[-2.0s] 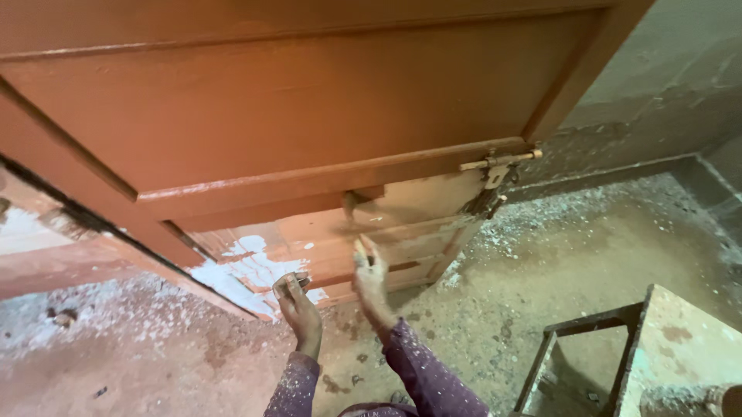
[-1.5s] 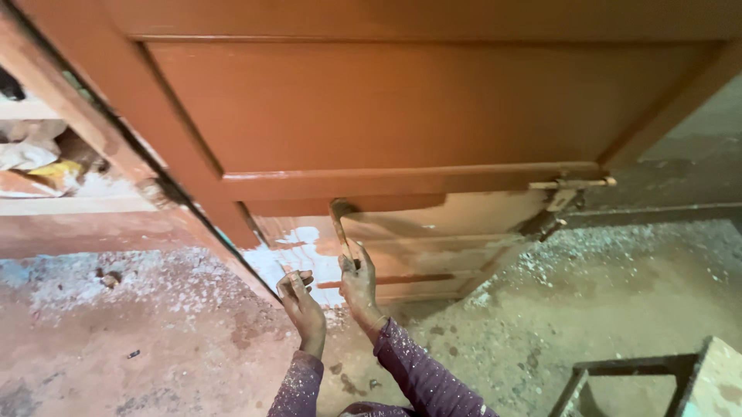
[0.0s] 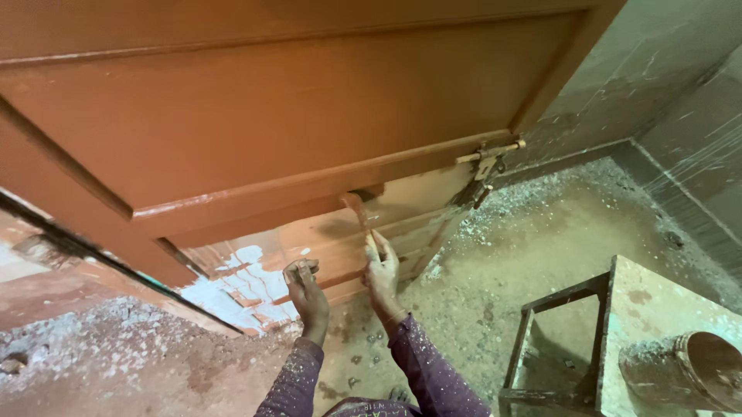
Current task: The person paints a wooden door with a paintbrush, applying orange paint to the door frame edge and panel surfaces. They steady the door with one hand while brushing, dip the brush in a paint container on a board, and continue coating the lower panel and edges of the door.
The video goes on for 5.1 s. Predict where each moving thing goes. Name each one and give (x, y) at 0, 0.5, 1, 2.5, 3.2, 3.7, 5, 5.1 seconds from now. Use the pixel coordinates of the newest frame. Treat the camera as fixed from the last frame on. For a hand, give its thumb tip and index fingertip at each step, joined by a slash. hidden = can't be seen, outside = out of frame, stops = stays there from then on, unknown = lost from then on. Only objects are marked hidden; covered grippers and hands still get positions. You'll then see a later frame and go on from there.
wooden-handled paintbrush: (363, 221) (332, 229) (232, 260) (369, 220) (210, 271) (288, 246) (259, 251) (234, 259)
left hand: (297, 249)/(305, 248) (271, 260)/(279, 256) (158, 296)/(171, 289) (286, 256)/(295, 253) (137, 308)/(152, 302) (229, 276)/(237, 273) (169, 286)/(177, 282) (152, 292)/(161, 287)
right hand: (365, 239)/(369, 221) (334, 251)/(339, 232) (229, 281)/(232, 258) (368, 238)/(373, 221) (210, 291)/(211, 266) (291, 265)/(293, 247) (248, 271)/(261, 250) (226, 278)/(239, 255)

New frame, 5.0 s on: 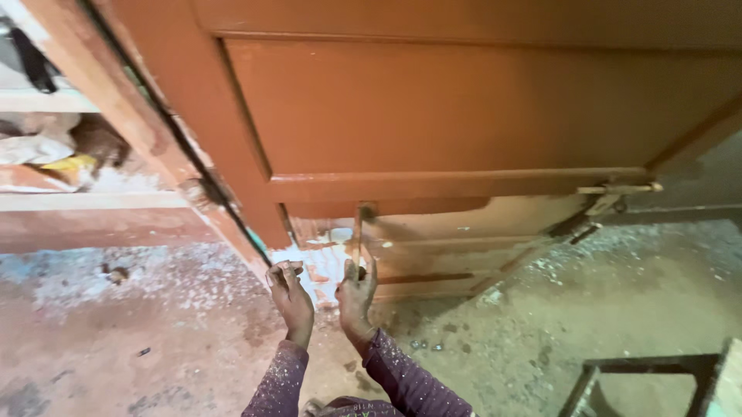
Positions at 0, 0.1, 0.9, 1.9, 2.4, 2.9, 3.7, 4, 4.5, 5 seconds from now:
wooden-handled paintbrush: (357, 235) (334, 237) (446, 230) (331, 242) (423, 232) (486, 230) (322, 236) (438, 229) (466, 233) (338, 239)
left hand: (282, 248)/(288, 245) (270, 250)/(275, 247) (389, 241)/(394, 240) (281, 253)/(288, 254) (361, 250)/(367, 249) (381, 250)/(388, 252) (288, 259)/(298, 257) (357, 251)/(363, 250) (360, 263)/(371, 256) (239, 263)/(251, 255)
right hand: (345, 251)/(357, 235) (325, 253)/(338, 234) (450, 246)/(458, 229) (328, 259)/(334, 239) (425, 249)/(429, 233) (479, 247)/(486, 234) (335, 258)/(340, 238) (437, 247)/(441, 231) (460, 250)/(468, 237) (333, 260)/(348, 243)

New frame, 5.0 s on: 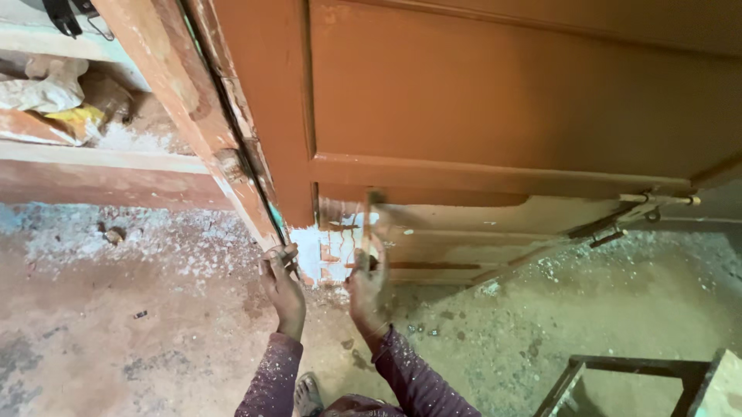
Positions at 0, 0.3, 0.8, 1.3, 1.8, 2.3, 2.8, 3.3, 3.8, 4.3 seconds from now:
wooden-handled paintbrush: (366, 224) (329, 225) (499, 226) (437, 226) (328, 219) (375, 223) (390, 220) (483, 228) (336, 219) (428, 225)
left hand: (269, 240)/(279, 233) (285, 232)/(291, 229) (391, 232)/(396, 228) (342, 253)/(343, 245) (286, 239)/(291, 232) (296, 229)/(304, 227) (335, 234)/(341, 230) (395, 226)/(392, 206) (287, 235)/(283, 213) (352, 227)/(350, 203)
right hand: (361, 245)/(375, 228) (339, 250)/(344, 231) (496, 243)/(504, 230) (435, 240)/(446, 225) (337, 240)/(343, 220) (368, 237)/(381, 221) (395, 242)/(404, 224) (465, 242)/(476, 230) (347, 243)/(355, 219) (403, 239)/(414, 224)

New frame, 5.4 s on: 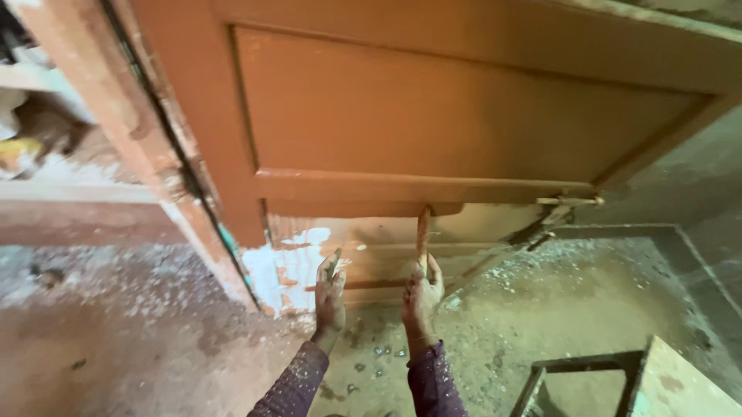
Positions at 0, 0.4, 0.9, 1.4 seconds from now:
wooden-handled paintbrush: (422, 236) (297, 238) (374, 235) (388, 235)
left hand: (342, 261)/(338, 239) (253, 268)/(248, 247) (316, 258)/(314, 236) (313, 253)/(306, 229)
right hand: (400, 251)/(412, 238) (308, 259)/(317, 241) (358, 252)/(370, 239) (376, 254)/(388, 241)

